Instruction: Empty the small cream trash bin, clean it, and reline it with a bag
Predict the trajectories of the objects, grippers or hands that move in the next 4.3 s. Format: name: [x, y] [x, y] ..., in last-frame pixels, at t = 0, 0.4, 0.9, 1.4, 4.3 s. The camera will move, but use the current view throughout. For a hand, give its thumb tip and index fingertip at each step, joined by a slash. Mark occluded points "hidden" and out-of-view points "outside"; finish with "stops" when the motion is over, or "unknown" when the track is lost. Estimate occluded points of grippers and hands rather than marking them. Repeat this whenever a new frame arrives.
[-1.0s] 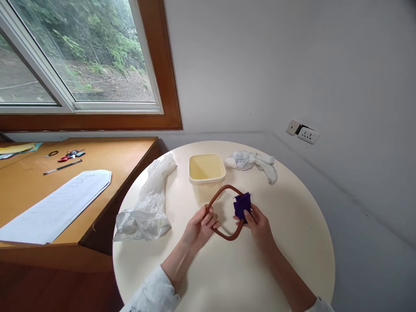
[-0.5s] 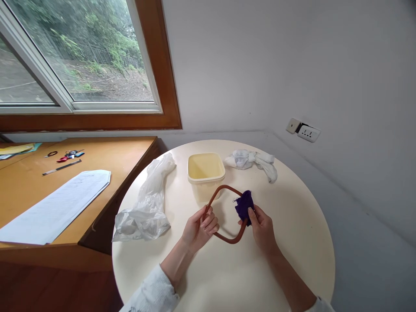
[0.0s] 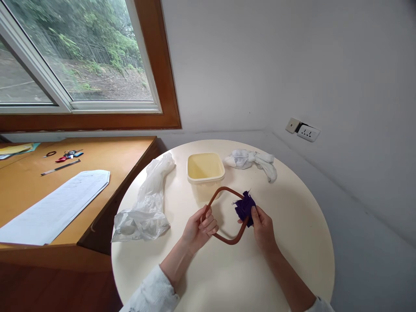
brown plastic bin rim: [227, 215] [226, 215] [226, 216] [226, 217] [265, 211]
purple cloth: [245, 208] [252, 206] [253, 204] [257, 202] [266, 209]
left hand: [208, 206]/[207, 218] [206, 205]/[205, 217] [206, 205]/[205, 217] [208, 205]/[205, 217] [214, 221]/[211, 226]
right hand: [252, 207]/[245, 210] [258, 203]/[250, 201] [251, 204]/[250, 207] [259, 203]/[257, 207] [282, 202]/[281, 196]

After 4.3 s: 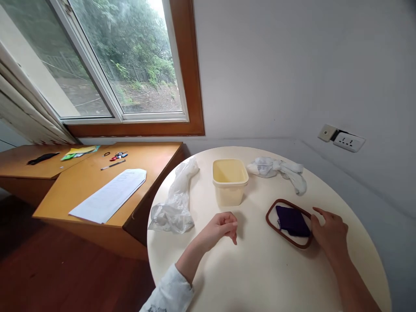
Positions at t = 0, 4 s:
loose white plastic bag: [176, 201] [233, 157]
left hand: [238, 222]/[234, 227] [232, 154]/[229, 154]
right hand: [312, 216]/[312, 209] [237, 153]/[235, 142]

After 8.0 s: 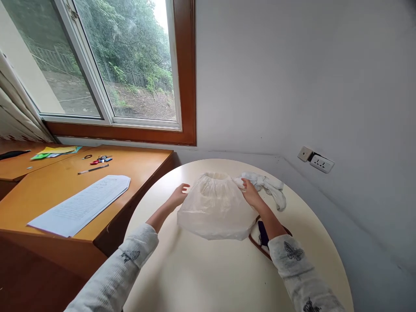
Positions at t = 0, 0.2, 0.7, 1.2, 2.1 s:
loose white plastic bag: [215, 209] [216, 206] [215, 216] [212, 216] [206, 218]
left hand: [193, 188]/[189, 187] [193, 194]/[188, 196] [201, 225]/[197, 230] [195, 237]/[195, 242] [207, 187]/[201, 188]
right hand: [239, 187]/[242, 179] [243, 187]/[243, 187] [232, 210]/[234, 217] [232, 215]/[235, 223] [224, 204]/[216, 201]

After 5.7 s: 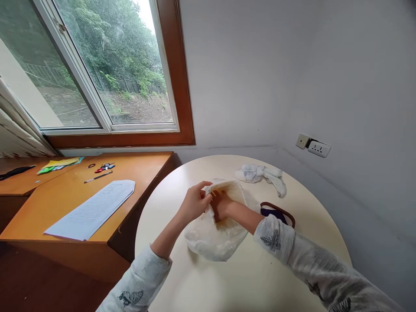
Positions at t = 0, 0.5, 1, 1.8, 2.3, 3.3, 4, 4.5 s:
loose white plastic bag: [215, 227] [215, 227] [216, 228] [214, 227] [213, 227] [213, 230] [209, 217] [213, 213]
small cream trash bin: [220, 212] [219, 212] [220, 212] [217, 211] [216, 211] [216, 212] [211, 198] [215, 194]
left hand: [208, 197]/[215, 188] [206, 196]/[211, 188] [206, 197]/[212, 187] [203, 196]/[209, 188] [201, 194]/[208, 187] [201, 196]/[208, 189] [199, 181]/[202, 179] [201, 177]/[198, 170]

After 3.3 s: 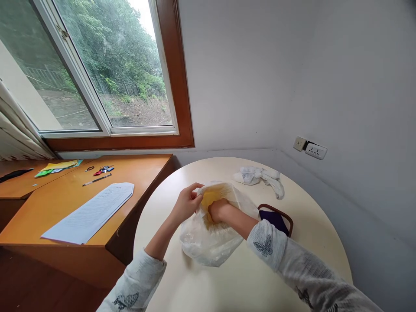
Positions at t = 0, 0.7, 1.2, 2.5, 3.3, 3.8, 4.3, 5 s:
brown plastic bin rim: [274, 220] [274, 220] [271, 223] [223, 153] [212, 164] [211, 173] [210, 176] [209, 178]
loose white plastic bag: [212, 232] [208, 220] [211, 215] stops
small cream trash bin: [215, 214] [211, 201] [214, 197] stops
left hand: [200, 198]/[207, 191] [198, 183]/[201, 182] [200, 179]/[197, 173] [198, 165]/[199, 159] [200, 174]/[199, 163] [200, 180]/[204, 171] [199, 184]/[205, 177] [205, 187]/[208, 175]
right hand: [213, 221]/[210, 215] [267, 197]/[265, 204] [271, 237]/[270, 239] [236, 180]/[231, 181] [227, 188]/[226, 185] [225, 195]/[231, 197] [224, 196]/[228, 198] [223, 196]/[222, 190]

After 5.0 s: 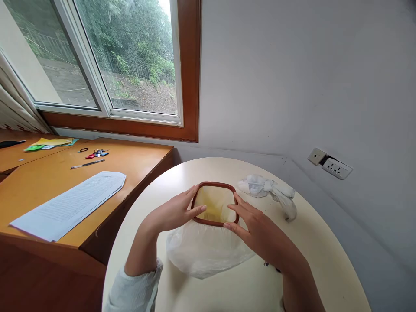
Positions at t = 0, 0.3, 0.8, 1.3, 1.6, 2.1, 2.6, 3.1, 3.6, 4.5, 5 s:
loose white plastic bag: [208, 244] [208, 244] [208, 244] [208, 244] [207, 246] [209, 258] [210, 255] [210, 255] [210, 255] [199, 249] [198, 240]
left hand: [206, 205]/[211, 187] [207, 215]/[214, 185] [208, 218]/[214, 185] [208, 219]/[215, 187] [209, 221]/[215, 189] [196, 197]/[197, 187] [205, 214]/[199, 192] [205, 214]/[200, 192] [205, 215]/[201, 191] [203, 202]/[205, 187] [213, 191]/[216, 187]
right hand: [228, 223]/[226, 211] [226, 224]/[229, 196] [225, 225]/[228, 197] [225, 223]/[228, 200] [226, 221]/[228, 200] [230, 225]/[224, 210] [231, 210]/[226, 193] [231, 208]/[226, 192] [232, 208]/[226, 192] [233, 222]/[227, 203] [225, 253]/[218, 228]

